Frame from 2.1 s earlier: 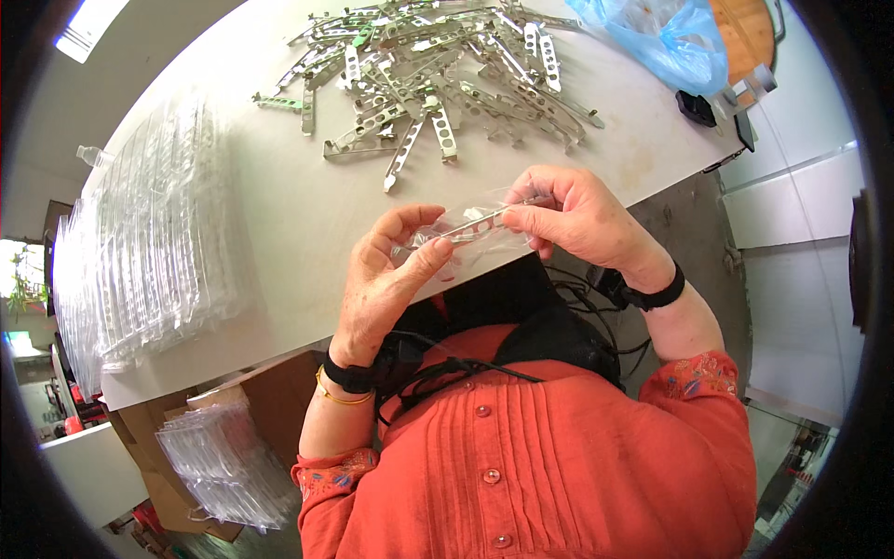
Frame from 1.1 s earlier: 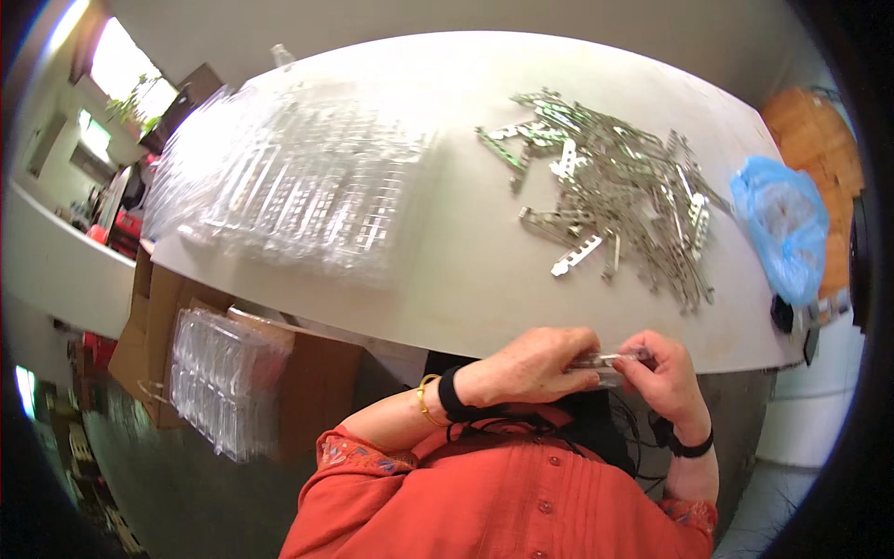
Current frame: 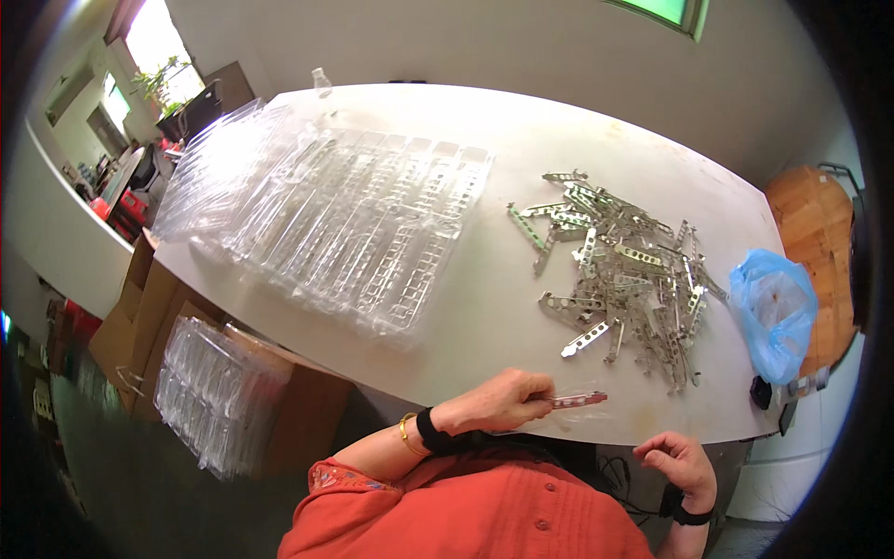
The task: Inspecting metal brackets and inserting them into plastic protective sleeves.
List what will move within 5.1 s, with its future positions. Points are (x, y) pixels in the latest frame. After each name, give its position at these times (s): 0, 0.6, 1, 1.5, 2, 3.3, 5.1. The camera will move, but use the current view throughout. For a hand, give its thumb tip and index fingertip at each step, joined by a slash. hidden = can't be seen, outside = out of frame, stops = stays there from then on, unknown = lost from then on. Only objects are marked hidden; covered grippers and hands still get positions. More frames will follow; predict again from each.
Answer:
metal bracket in a clear plastic sleeve: (570, 402) (553, 397) (553, 389) (555, 389) (556, 389) (226, 238) (279, 206)
left hand: (550, 409)/(550, 405) (534, 406)/(531, 404) (535, 399)/(534, 397) (535, 399)/(536, 398) (535, 399)/(535, 397) (226, 252)/(231, 260) (277, 224)/(275, 221)
right hand: (649, 455)/(645, 448) (652, 490)/(631, 494) (654, 501)/(627, 498) (658, 476)/(643, 469) (663, 471)/(652, 460) (647, 478)/(636, 468) (662, 472)/(661, 453)

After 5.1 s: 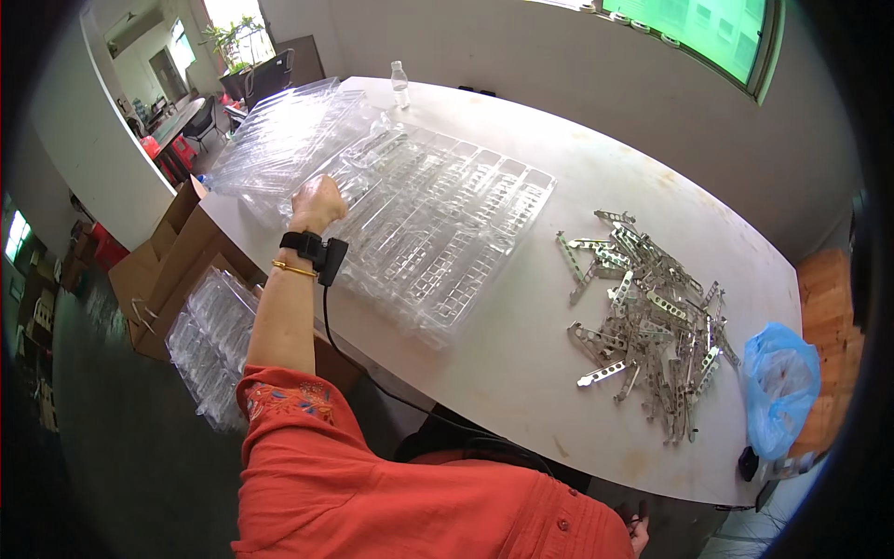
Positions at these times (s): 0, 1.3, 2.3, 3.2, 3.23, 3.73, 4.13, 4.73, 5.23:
left hand: (334, 202)/(332, 199) (394, 253)/(389, 256) (705, 459)/(608, 496) (640, 399)/(568, 448) (642, 393)/(573, 446) (643, 371)/(571, 426) (593, 410)/(541, 447) (613, 429)/(555, 461) (682, 358)/(691, 298)
right hand: (638, 521)/(641, 502) (671, 515)/(666, 510) (680, 473)/(685, 486) (692, 462)/(684, 483) stops

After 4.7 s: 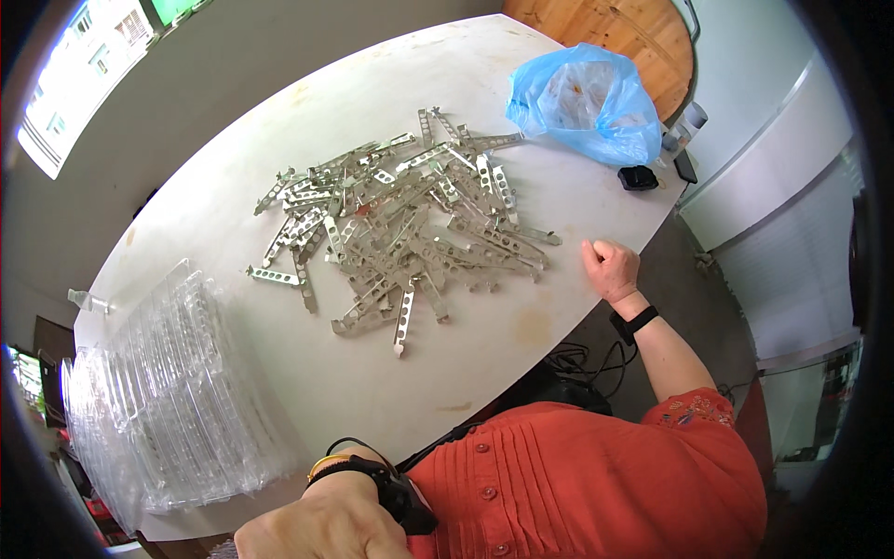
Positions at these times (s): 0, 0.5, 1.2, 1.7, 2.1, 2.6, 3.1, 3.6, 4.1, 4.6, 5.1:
metal bracket with five round holes: (366, 303) (366, 303) (366, 303) (370, 297) (346, 299) (342, 292) (334, 307) (338, 308) (340, 304) (363, 305) (374, 310)

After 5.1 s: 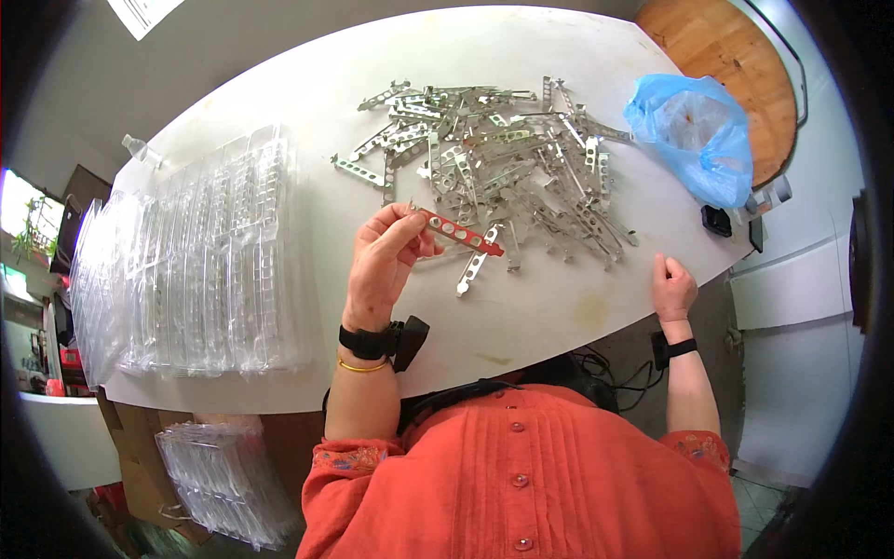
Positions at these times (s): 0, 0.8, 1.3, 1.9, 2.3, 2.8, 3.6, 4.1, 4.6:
metal bracket with five round holes: (458, 232) (503, 321) (517, 303) (512, 304) (516, 321) (535, 315) (536, 308) (514, 313) (516, 315)
left hand: (415, 214)/(420, 217) (467, 316)/(467, 316) (489, 307)/(488, 305) (475, 307)/(484, 303) (474, 323)/(479, 311) (488, 322)/(494, 317) (498, 313)/(503, 307) (475, 322)/(483, 306) (476, 327)/(482, 305)
right hand: (662, 254)/(671, 279) (551, 331)/(540, 316) (553, 293)/(553, 295) (558, 294)/(557, 301) (556, 308)/(554, 310) (578, 311)/(571, 292) (568, 310)/(564, 291) (555, 314)/(547, 295) (557, 317)/(550, 299)

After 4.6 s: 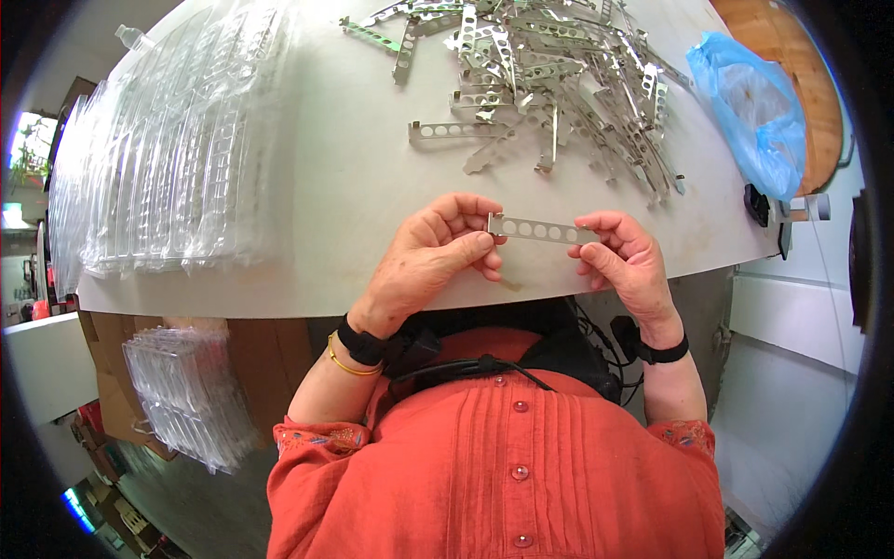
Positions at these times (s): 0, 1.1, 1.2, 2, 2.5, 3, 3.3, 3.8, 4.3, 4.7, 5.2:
right hand: (587, 245)/(580, 223) (596, 230)/(575, 241) (598, 231)/(577, 247) (592, 234)/(577, 255) (586, 252)/(578, 237) stops

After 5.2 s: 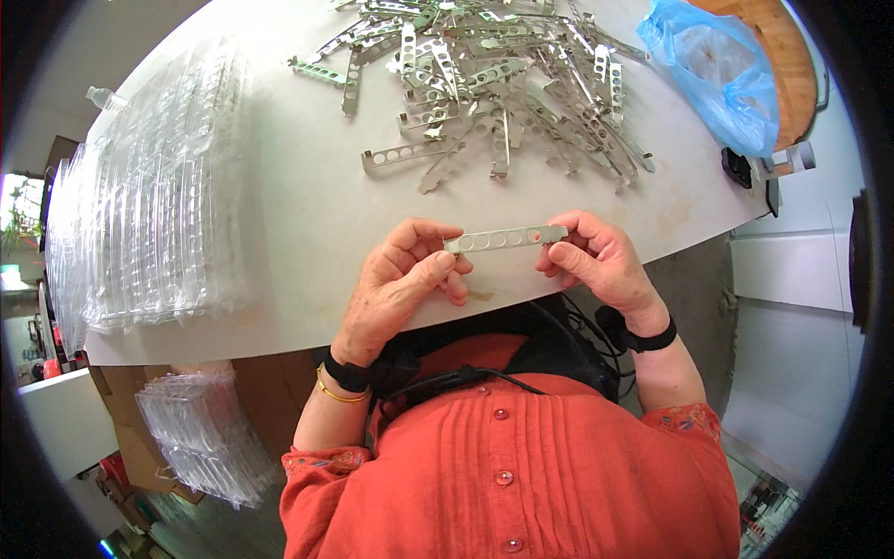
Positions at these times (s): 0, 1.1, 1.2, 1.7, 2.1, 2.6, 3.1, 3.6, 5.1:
metal bracket with five round holes: (503, 239) (395, 254) (405, 256) (454, 258) (466, 259) (482, 259) stops
metal bracket with five round holes: (446, 70) (446, 70) (446, 70) (446, 70) (446, 70) (446, 70) (450, 66) (473, 50) (530, 249)
left hand: (447, 254)/(458, 236) (335, 282)/(340, 261) (348, 285)/(353, 262) (401, 274)/(403, 255) (405, 261)/(397, 237) (456, 132)/(440, 144) (456, 107)/(449, 130) (463, 92)/(457, 113) (467, 247)/(477, 255)
right hand: (554, 248)/(544, 238) (557, 250)/(545, 240) (558, 250)/(545, 240) (558, 251)/(544, 243) (560, 254)/(545, 247) (559, 262)/(544, 253) (562, 262)/(546, 254) (559, 261)/(543, 252) (573, 239)/(559, 228)

